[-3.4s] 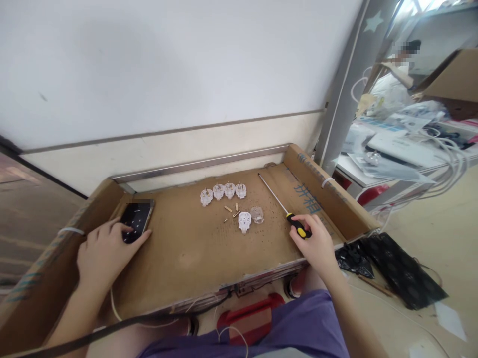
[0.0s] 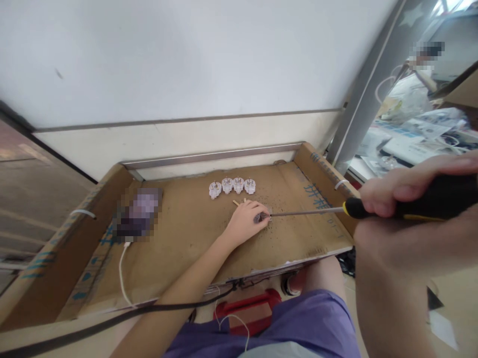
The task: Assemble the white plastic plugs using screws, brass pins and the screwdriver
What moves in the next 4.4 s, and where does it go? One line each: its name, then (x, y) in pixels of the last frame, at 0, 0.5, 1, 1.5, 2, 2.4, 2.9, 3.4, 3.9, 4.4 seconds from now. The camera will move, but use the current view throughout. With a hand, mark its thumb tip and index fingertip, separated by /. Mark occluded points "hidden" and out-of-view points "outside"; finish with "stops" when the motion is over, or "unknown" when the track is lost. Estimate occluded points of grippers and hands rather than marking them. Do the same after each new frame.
black and yellow screwdriver: (358, 208) (338, 168) (311, 154) (334, 161) (302, 150) (294, 144) (297, 150) (304, 146) stops
right hand: (462, 163)/(417, 199) (412, 84)/(400, 110) (327, 60)/(345, 83) (386, 76)/(405, 92) (308, 77)/(326, 91) (304, 62)/(299, 88) (304, 41)/(312, 89) (320, 55)/(323, 92) (328, 51)/(312, 86) (276, 89)/(304, 110)

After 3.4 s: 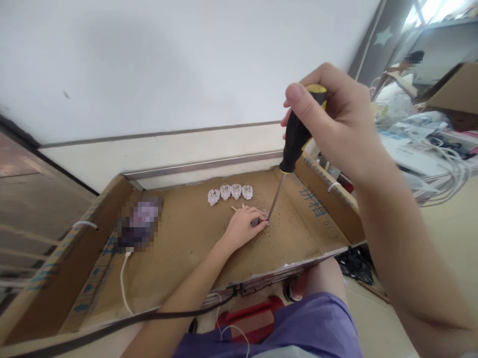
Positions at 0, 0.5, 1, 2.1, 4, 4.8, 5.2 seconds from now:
right hand: (295, 87)/(303, 112) (302, 82)/(294, 107) (263, 111)/(291, 125) (278, 142)/(287, 127) unknown

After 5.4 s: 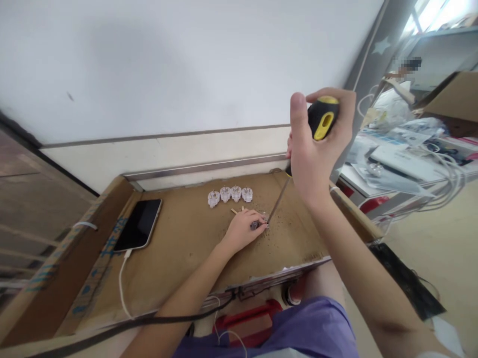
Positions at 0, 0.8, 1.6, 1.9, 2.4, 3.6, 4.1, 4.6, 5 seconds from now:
black and yellow screwdriver: (297, 157) (290, 165) (293, 168) (285, 174) (288, 177) (287, 178) (283, 178) (287, 170) (293, 168)
left hand: (266, 225)/(265, 228) (266, 225)/(265, 226) (264, 226)/(267, 226) (213, 202)/(210, 187) (165, 209)/(139, 199) (152, 233)/(138, 230) (272, 227)/(271, 223) (270, 226)/(267, 226) (266, 226)/(265, 223)
right hand: (300, 103)/(308, 110) (290, 144)/(283, 126) (283, 142)/(308, 133) (268, 164)/(270, 132) (274, 162)/(267, 136) (271, 164)/(261, 130) (272, 164)/(264, 139) (270, 156)/(271, 129) (290, 157)/(292, 131)

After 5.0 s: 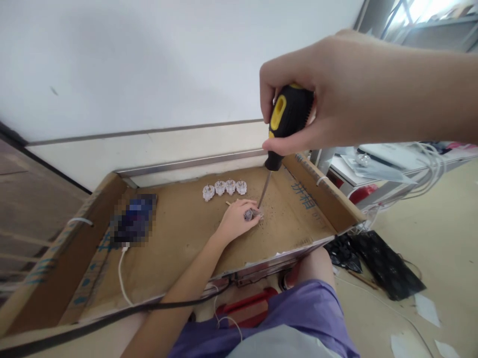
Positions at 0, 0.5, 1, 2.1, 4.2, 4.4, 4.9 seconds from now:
black and yellow screwdriver: (275, 157) (268, 171) (268, 172) (270, 170) hidden (269, 162) (276, 159)
right hand: (271, 147)/(273, 122) (265, 158)/(268, 138) (268, 159)/(267, 139) (267, 158)/(272, 138) unknown

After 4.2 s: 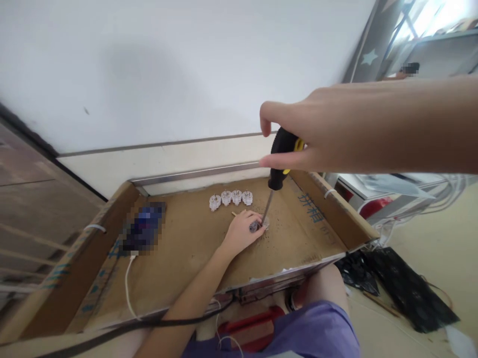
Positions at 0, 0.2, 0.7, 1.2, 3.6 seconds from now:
left hand: (263, 227)/(260, 227) (264, 227)/(261, 228) (265, 227)/(261, 229) (171, 234)/(162, 225) (260, 224)/(259, 217)

